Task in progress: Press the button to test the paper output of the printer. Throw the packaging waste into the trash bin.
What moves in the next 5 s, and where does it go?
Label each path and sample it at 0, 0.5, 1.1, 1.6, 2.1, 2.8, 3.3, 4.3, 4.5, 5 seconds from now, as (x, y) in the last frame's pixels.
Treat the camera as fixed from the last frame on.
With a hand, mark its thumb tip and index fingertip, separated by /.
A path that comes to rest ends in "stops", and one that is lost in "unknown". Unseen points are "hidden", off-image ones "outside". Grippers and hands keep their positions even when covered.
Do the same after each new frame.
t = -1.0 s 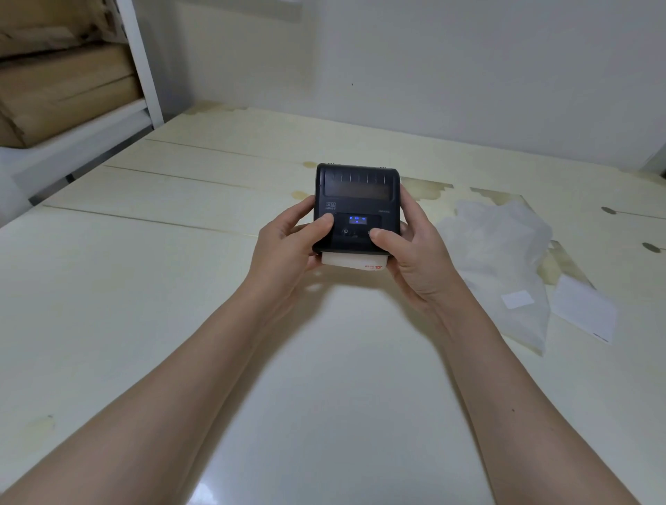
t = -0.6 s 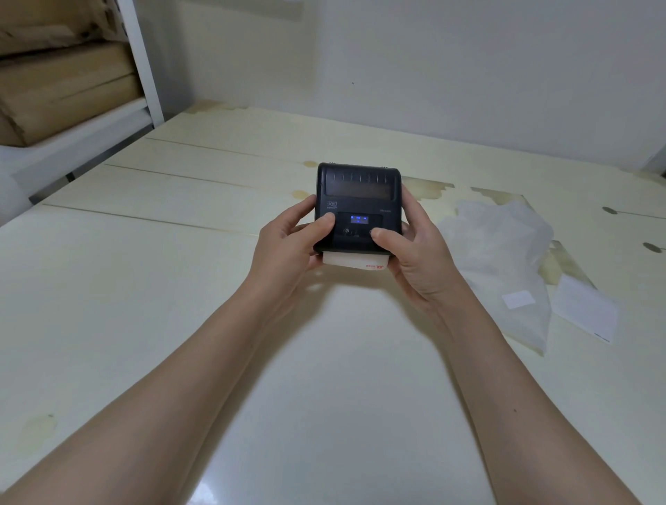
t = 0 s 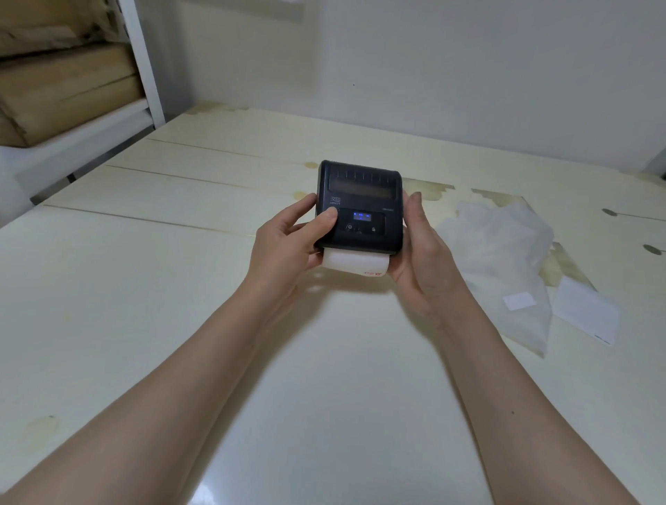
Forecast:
black portable printer: (359, 206) (344, 195) (327, 199) (328, 213) (327, 217) (330, 222) stops
translucent plastic bag: (502, 267) (502, 267) (502, 267) (502, 267) (502, 267) (489, 264) (477, 260) (483, 261) (482, 261) (548, 321)
white paper slip: (586, 309) (586, 309) (586, 309) (586, 309) (586, 309) (591, 305) (624, 299) (615, 257) (534, 294) (643, 362)
left hand: (334, 212)/(319, 194) (317, 202)/(318, 193) (305, 200)/(295, 195) (311, 207)/(300, 199) (310, 220)/(296, 190) (448, 273)/(424, 234) (440, 282)/(425, 247) (446, 285)/(433, 237) (453, 297)/(444, 238) (535, 333)/(528, 281)
right hand: (405, 190)/(370, 189) (419, 188)/(392, 190) (416, 198)/(391, 207) (404, 209)/(386, 218) (433, 228)/(419, 227) (582, 316)/(651, 295) (626, 307)/(628, 288) (575, 276)/(590, 266) (540, 311)/(564, 291) (627, 380)/(619, 363)

